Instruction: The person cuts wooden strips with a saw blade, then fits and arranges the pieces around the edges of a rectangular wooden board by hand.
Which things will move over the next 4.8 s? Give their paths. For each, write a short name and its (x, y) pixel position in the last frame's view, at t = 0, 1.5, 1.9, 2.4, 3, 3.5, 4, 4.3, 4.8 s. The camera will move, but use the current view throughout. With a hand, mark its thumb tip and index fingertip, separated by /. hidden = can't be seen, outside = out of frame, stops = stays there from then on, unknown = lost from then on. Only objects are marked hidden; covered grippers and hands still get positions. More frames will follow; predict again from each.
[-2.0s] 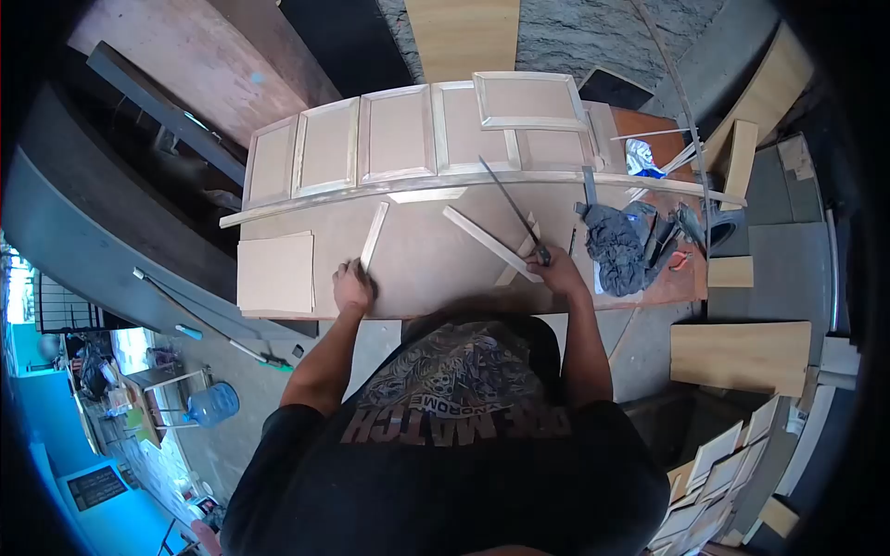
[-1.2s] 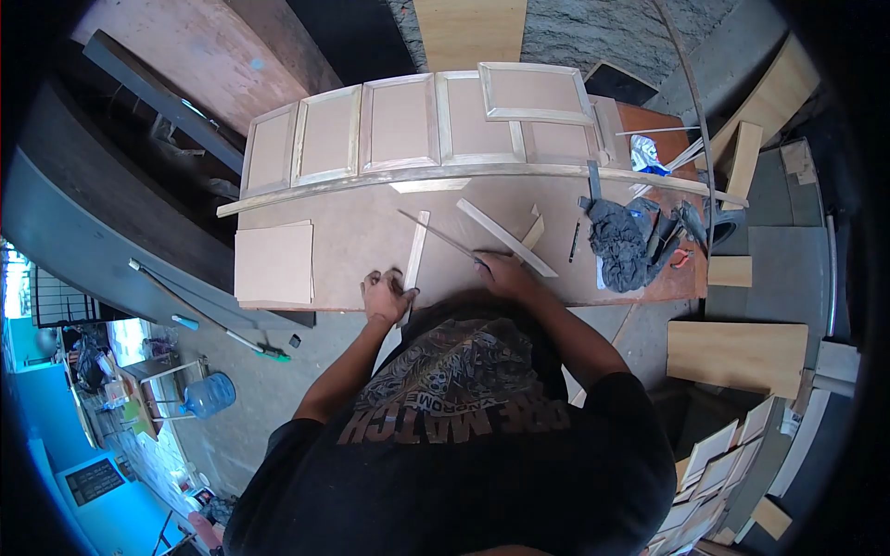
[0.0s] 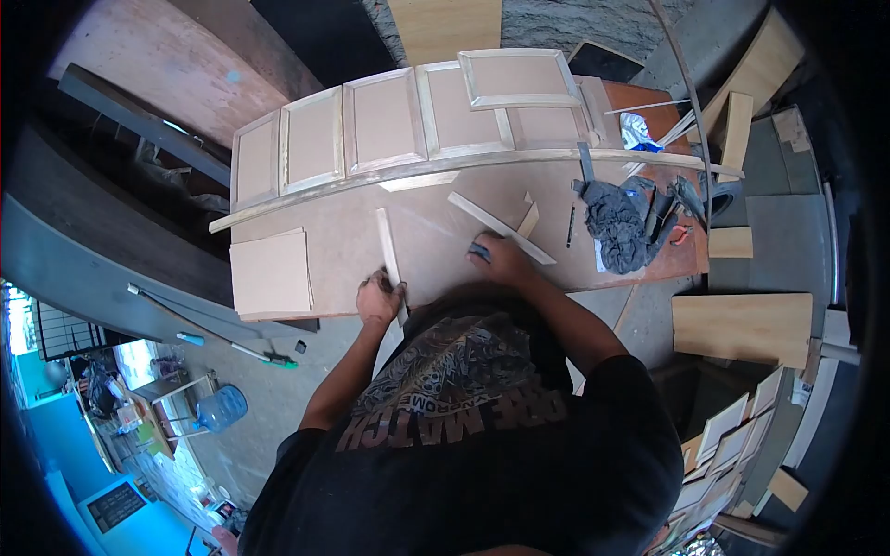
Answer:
hand saw blade with dark handle: (442, 236) (461, 206) (461, 206) (461, 205) (460, 203) (433, 199) (423, 193) (420, 187) (427, 195)
long mitred pale wooden strip: (391, 263) (413, 267) (413, 266) (412, 266) (410, 266) (393, 261) (394, 267) stops
long mitred pale wooden strip: (502, 229) (499, 229) (499, 228) (499, 228) (499, 226) (476, 216) (464, 214) (450, 210) (454, 218)
right hand: (472, 258)/(479, 246) (501, 235)/(502, 222) (501, 237)/(503, 224) (501, 234)/(503, 221) (501, 234)/(503, 221) (479, 221)/(480, 213) (469, 217)/(469, 211) (463, 218)/(466, 210) (459, 231)/(469, 223)

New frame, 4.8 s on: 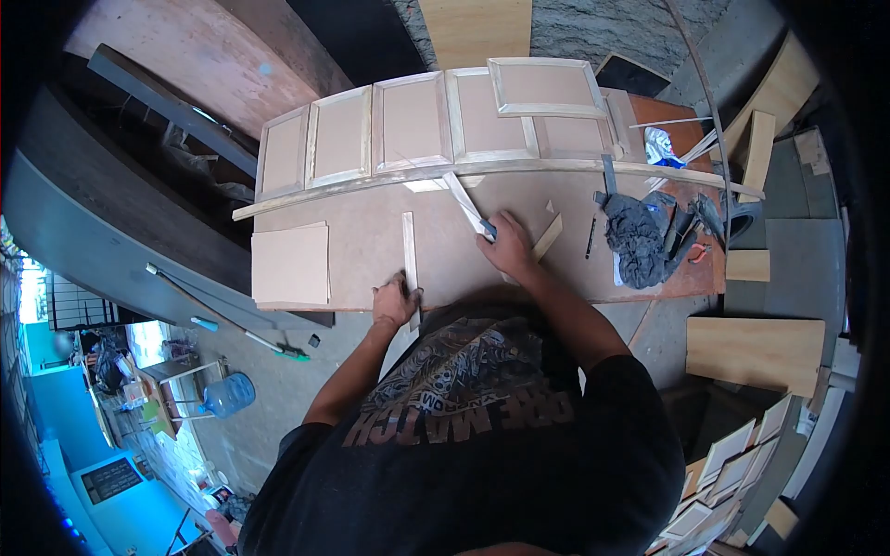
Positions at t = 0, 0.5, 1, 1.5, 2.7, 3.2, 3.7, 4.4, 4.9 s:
hand saw blade with dark handle: (451, 197) (449, 215) stops
long mitred pale wooden strip: (476, 221) (481, 243) stops
right hand: (480, 235)/(491, 227) (479, 253)/(492, 244) stops

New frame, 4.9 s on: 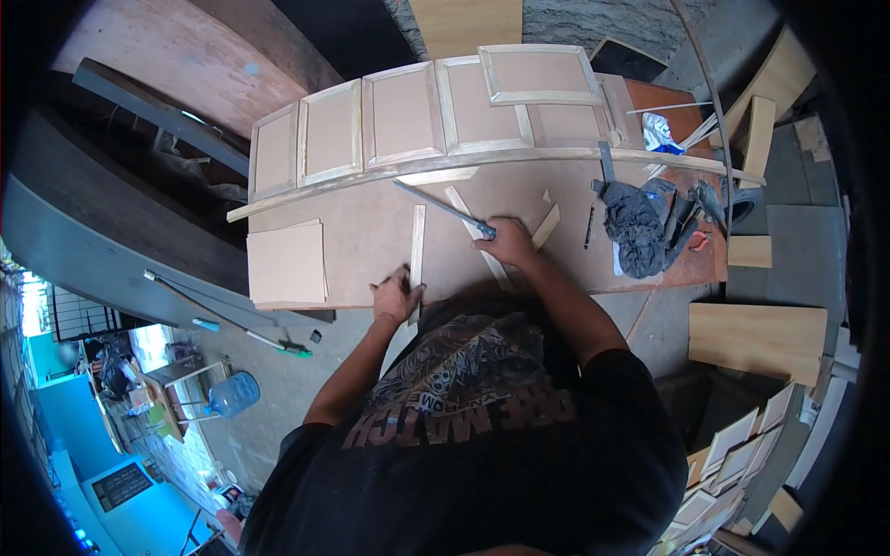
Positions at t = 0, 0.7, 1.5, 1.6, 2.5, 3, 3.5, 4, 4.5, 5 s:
long mitred pale wooden strip: (416, 263) (416, 262) (409, 258) (404, 253) (402, 240) stops
left hand: (423, 288)/(408, 279) (423, 289)/(409, 281) (417, 282)/(402, 274) (414, 277)/(399, 271) (410, 262)/(396, 255) (411, 264)/(396, 257) (415, 265)/(398, 254) (418, 274)/(399, 238) stops

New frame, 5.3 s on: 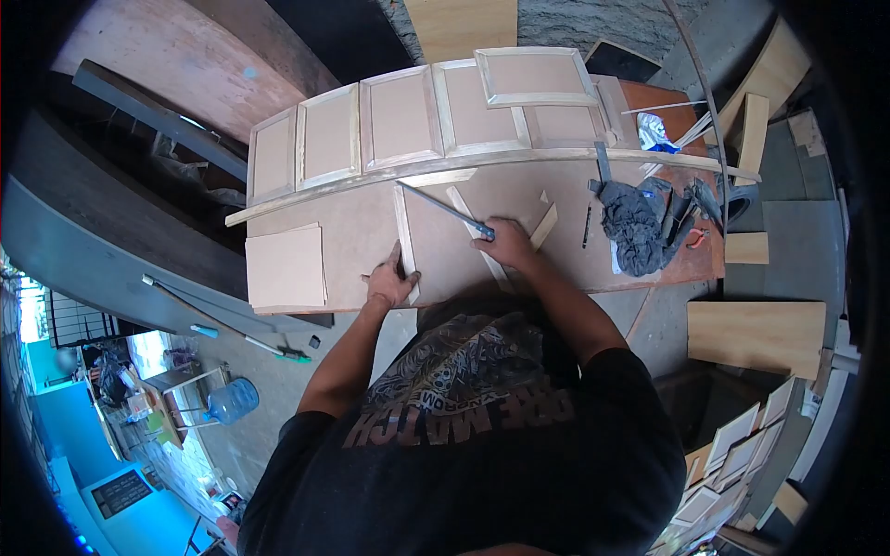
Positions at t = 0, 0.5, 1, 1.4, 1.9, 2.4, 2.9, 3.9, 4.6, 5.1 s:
hand saw blade with dark handle: (446, 208) (443, 209) (441, 212) (443, 213) (446, 214) (451, 218) (470, 212) (588, 207) stops
long mitred pale wooden strip: (406, 243) (406, 244) (405, 246) (405, 245) (408, 252) (414, 255) (418, 259) (417, 249) (406, 250) (405, 248)
left hand: (417, 277)/(395, 241) (417, 277)/(396, 241) (417, 277)/(395, 240) (417, 279)/(394, 241) (421, 288)/(397, 252) (429, 292)/(403, 256) (431, 297)/(407, 262) (428, 287)/(407, 251) (417, 284)/(397, 249) (415, 283)/(393, 248)
right hand: (475, 242)/(490, 237) (472, 233)/(479, 232) (471, 236)/(476, 233) (475, 237)/(478, 232) (476, 241)/(479, 228) (482, 250)/(485, 236) (495, 232)/(500, 229) (566, 241)/(592, 232) (477, 260)/(475, 243) (496, 246)/(493, 223)

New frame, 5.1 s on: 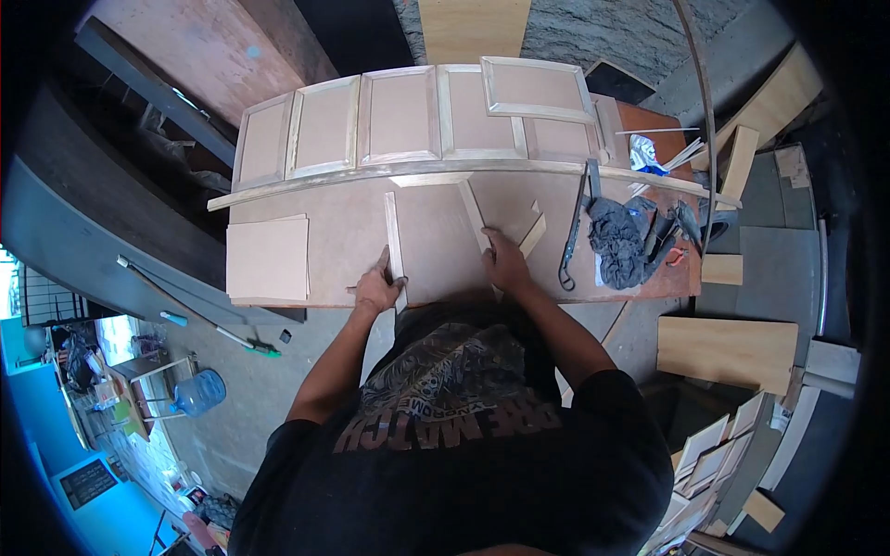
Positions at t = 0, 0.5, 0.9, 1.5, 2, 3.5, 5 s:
right hand: (488, 251)/(486, 229) (491, 244)/(503, 224) (485, 245)/(500, 228) (486, 245)/(500, 226) (481, 241)/(495, 222) (498, 209)/(508, 195) (600, 187)/(595, 176)

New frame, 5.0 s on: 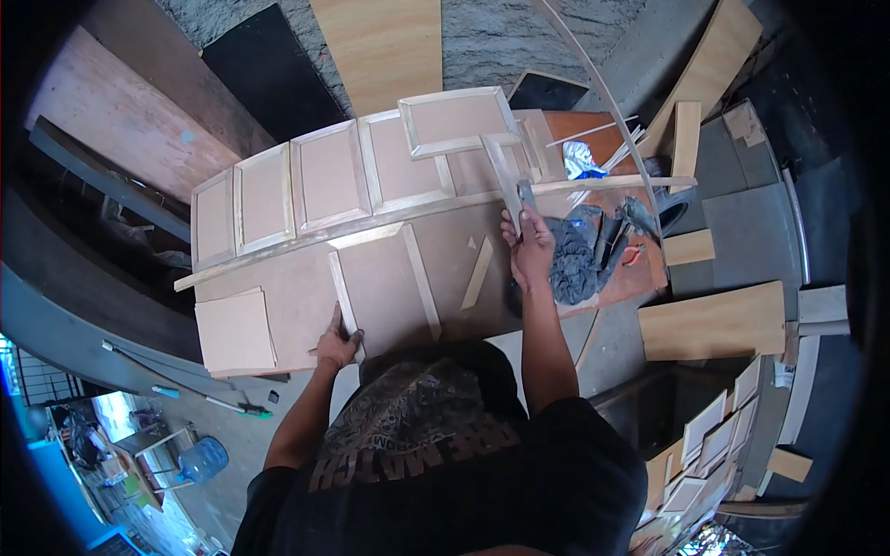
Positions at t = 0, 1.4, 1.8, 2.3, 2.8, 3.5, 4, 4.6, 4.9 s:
short mitred pale wooden strip: (503, 181) (397, 349) stops
left hand: (361, 337)/(333, 304) (364, 369)/(343, 330) (362, 370)/(355, 341) (360, 370)/(353, 339) stops
right hand: (523, 214)/(518, 202) (414, 351)/(416, 336) (413, 360)/(421, 344) (408, 357)/(408, 340) (421, 357)/(424, 326) (435, 354)/(428, 332) (439, 336)/(442, 317) (430, 338)/(435, 315) (425, 341)/(430, 315)

